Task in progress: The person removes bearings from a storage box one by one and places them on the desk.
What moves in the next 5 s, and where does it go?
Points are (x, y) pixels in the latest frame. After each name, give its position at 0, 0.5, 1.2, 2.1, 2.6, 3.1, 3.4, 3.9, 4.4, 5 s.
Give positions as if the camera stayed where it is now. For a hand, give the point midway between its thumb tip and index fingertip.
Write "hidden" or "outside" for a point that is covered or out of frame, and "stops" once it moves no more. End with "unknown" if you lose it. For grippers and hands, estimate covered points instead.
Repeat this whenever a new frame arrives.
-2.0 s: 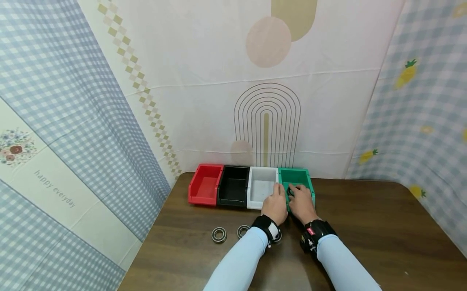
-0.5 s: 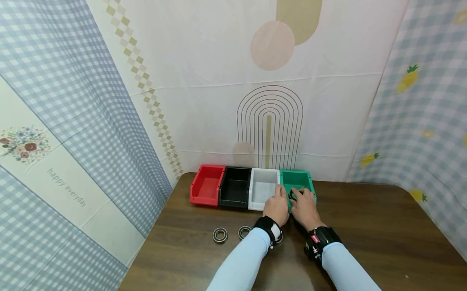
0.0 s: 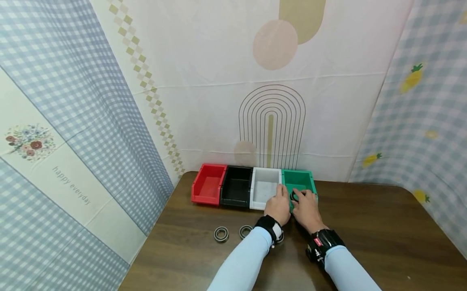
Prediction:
metal ball bearing with black seal: (296, 196) (295, 196) (296, 198) (296, 202) (297, 206) (301, 212) (302, 215) (305, 221) (306, 231) (305, 236)
right hand: (295, 194) (295, 194) (295, 195) (295, 199) (296, 203) (300, 210) (300, 213) (302, 219) (304, 228) (303, 236)

